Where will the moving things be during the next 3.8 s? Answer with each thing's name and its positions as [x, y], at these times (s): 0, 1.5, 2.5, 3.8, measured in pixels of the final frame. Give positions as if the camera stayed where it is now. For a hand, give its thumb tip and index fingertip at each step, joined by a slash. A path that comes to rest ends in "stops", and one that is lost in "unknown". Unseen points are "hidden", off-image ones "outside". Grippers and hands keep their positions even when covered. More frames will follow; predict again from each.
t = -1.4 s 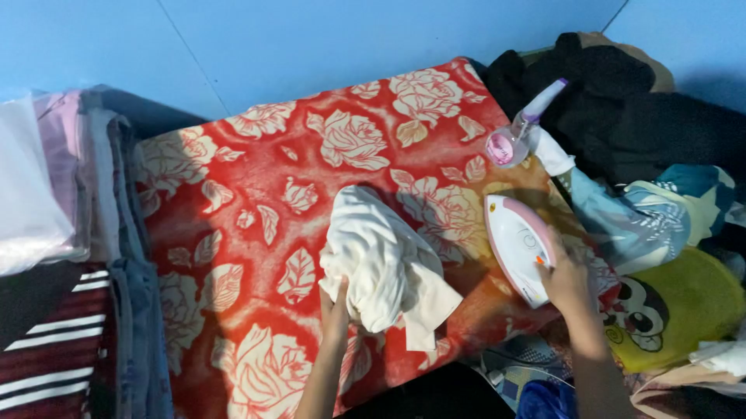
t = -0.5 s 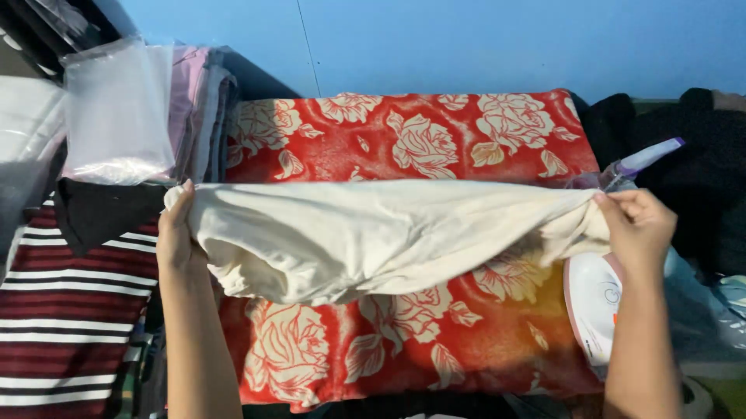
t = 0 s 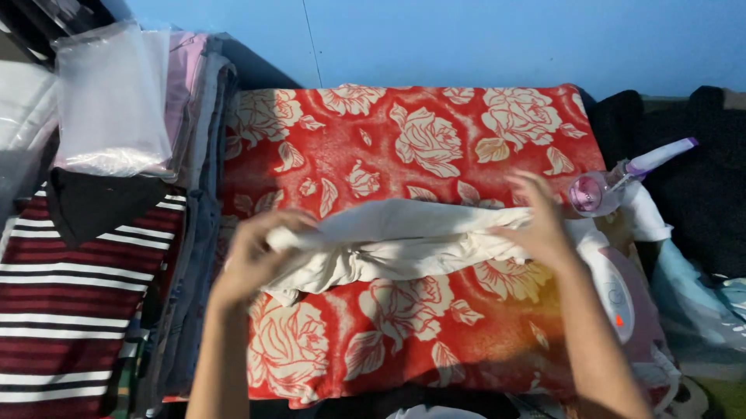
cream long pants: [385, 242] [347, 204] [358, 104] [354, 222]
pink and white iron: [618, 305] [588, 300] [614, 238] [614, 238]
left hand: [309, 257]/[311, 232] [330, 247]/[328, 206] [187, 82]/[169, 106] [318, 291]/[327, 274]
right hand: [492, 232]/[506, 176] [607, 277]/[646, 255] [582, 114]/[588, 117] [508, 148]/[521, 133]

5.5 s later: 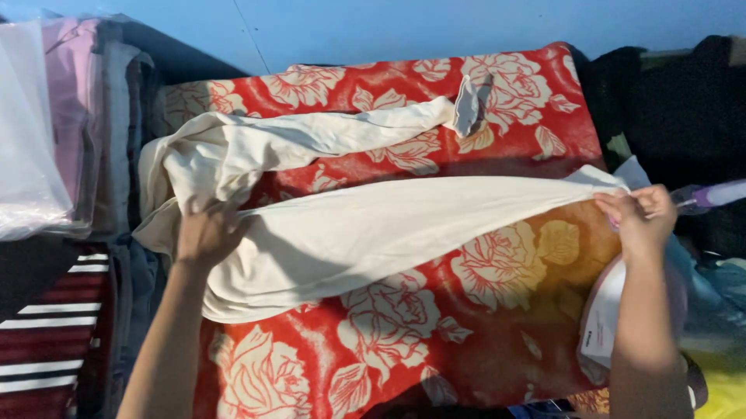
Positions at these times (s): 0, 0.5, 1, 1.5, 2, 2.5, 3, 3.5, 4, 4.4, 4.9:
cream long pants: [315, 247] [302, 249] [315, 246] [329, 235] [335, 227] [319, 236] [318, 225] [327, 203] [277, 101] [318, 228] [322, 236]
left hand: [250, 221]/[243, 195] [223, 223]/[213, 204] [232, 218]/[233, 198] [228, 216]/[231, 202] [228, 220]/[227, 216] [296, 224]/[276, 199] [245, 293]/[239, 278] [190, 233]/[197, 244] outside [164, 347]/[180, 346] [280, 245]/[268, 226]
right hand: [622, 194]/[634, 195] [569, 215]/[576, 212] [618, 180]/[632, 172] [657, 172]/[677, 155] [696, 157]/[712, 140] [585, 164]/[604, 163] [583, 160]/[590, 165] [635, 130]/[626, 138] [678, 33]/[659, 30] [616, 168]/[625, 165] [555, 161]/[591, 140]

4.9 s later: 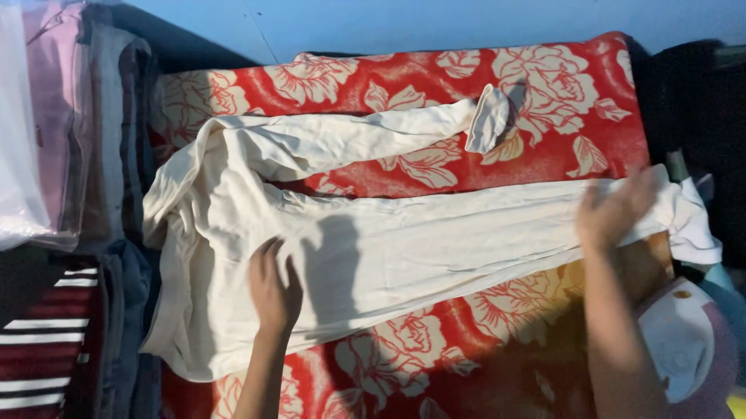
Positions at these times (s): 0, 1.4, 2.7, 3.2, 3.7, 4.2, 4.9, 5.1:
cream long pants: [332, 256] [330, 268] [340, 260] [343, 268] [337, 268] [318, 274] [340, 268] [352, 267]
left hand: [288, 263]/[276, 244] [436, 217]/[436, 203] [456, 230]/[455, 224] [470, 318]/[469, 290] [435, 323]/[439, 286] [380, 225]/[377, 214] [484, 282]/[466, 237] [497, 285]/[474, 238]
right hand: [591, 188]/[636, 169] [498, 292]/[493, 280] [520, 218]/[530, 204] [494, 217]/[503, 199] [462, 191]/[468, 190] [400, 349]/[408, 333] [695, 241]/[688, 235] [699, 228]/[704, 212]

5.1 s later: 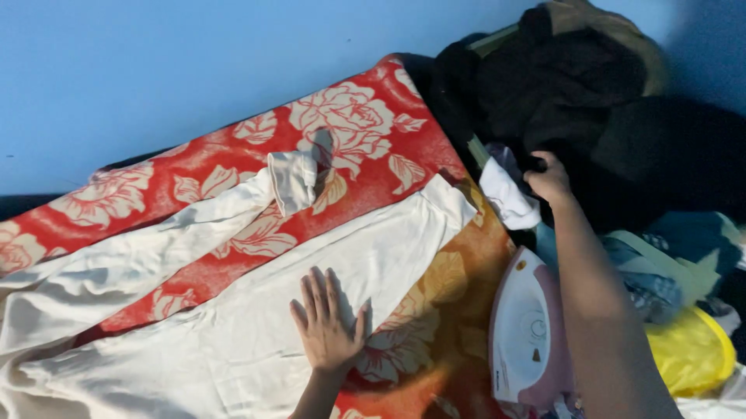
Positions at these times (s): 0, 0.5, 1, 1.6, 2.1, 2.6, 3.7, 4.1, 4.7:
clear spray bottle with purple nozzle: [504, 158] [533, 141] [478, 265] [409, 346] [364, 376] [375, 372] outside outside outside
small white cloth: [509, 196] [509, 196] [509, 196] [509, 196] [559, 137] [531, 165] stops
left hand: [368, 307]/[327, 273] [377, 298]/[333, 266] [382, 310]/[396, 302] [387, 330]/[380, 294] [370, 387]/[361, 339] [383, 386]/[370, 338] outside outside outside
right hand: [529, 176]/[529, 160] [519, 153]/[546, 146] [495, 214]/[495, 205] [451, 300]/[425, 302] [581, 146]/[603, 138] [524, 212]/[540, 219] outside [365, 392]/[376, 343] outside

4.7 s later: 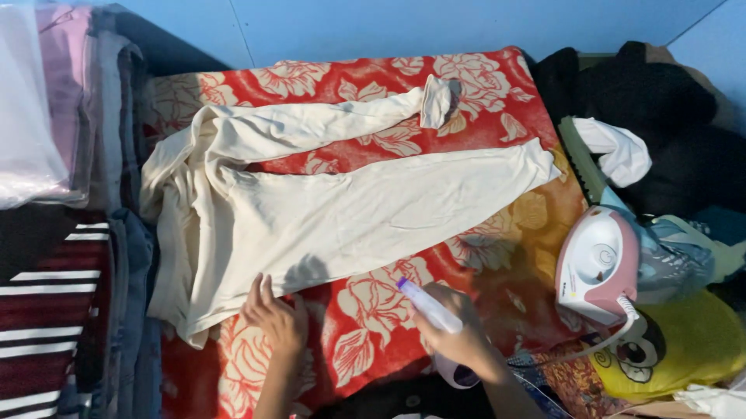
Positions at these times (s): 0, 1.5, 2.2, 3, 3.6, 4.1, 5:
cream long pants: [315, 223] [315, 223] [319, 244] [318, 254] [307, 255] [302, 260] [312, 256]
pink and white iron: [598, 262] [598, 262] [608, 263] [480, 222] [460, 215] [421, 223] [517, 212]
clear spray bottle with purple nozzle: [452, 349] [575, 107] stops
left hand: [286, 294]/[266, 277] [277, 281]/[274, 256] [297, 322]/[274, 277] [317, 206]/[306, 199] [308, 200]/[290, 197] [290, 202]/[272, 199] [307, 203]/[282, 192]
right hand: [417, 308]/[414, 291] [538, 176]/[551, 176] [628, 248]/[647, 235] [456, 225]/[466, 211] [435, 221]/[443, 205] [394, 222]/[400, 207] [484, 214]/[497, 204]

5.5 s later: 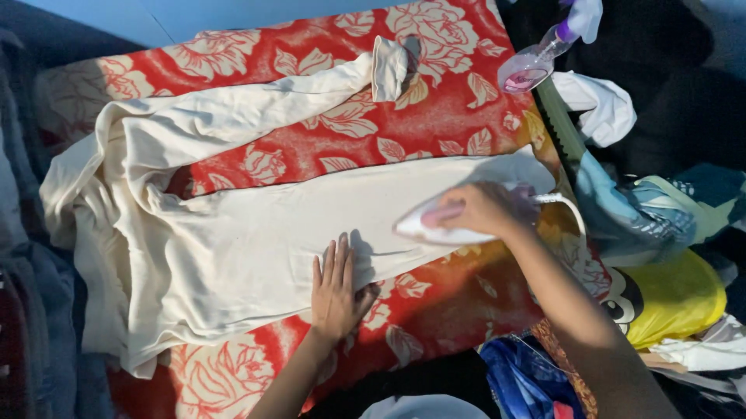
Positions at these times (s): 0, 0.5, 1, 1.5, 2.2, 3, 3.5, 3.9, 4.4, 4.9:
cream long pants: [268, 250] [268, 250] [268, 250] [268, 250] [271, 247] [261, 256] [236, 274] stops
pink and white iron: [464, 218] [452, 236] [443, 200] [449, 223] [415, 237] [420, 223] [393, 233] [379, 236] [379, 224] [388, 256]
left hand: [368, 289]/[352, 249] [338, 299]/[354, 266] [404, 271]/[400, 249] [374, 291]/[377, 274] [200, 325]/[203, 339] [141, 355]/[146, 363] [168, 364]/[136, 395] [291, 328]/[293, 311] [317, 295]/[320, 286] [300, 332]/[304, 323]
right hand: [441, 228]/[445, 208] [431, 252]/[424, 235] [414, 189]/[419, 175] [428, 238]/[422, 221] [388, 257]/[384, 239] [384, 227]/[386, 211] [356, 240]/[357, 224] [340, 241]/[341, 223] [336, 217]/[345, 202] [355, 283]/[348, 269]

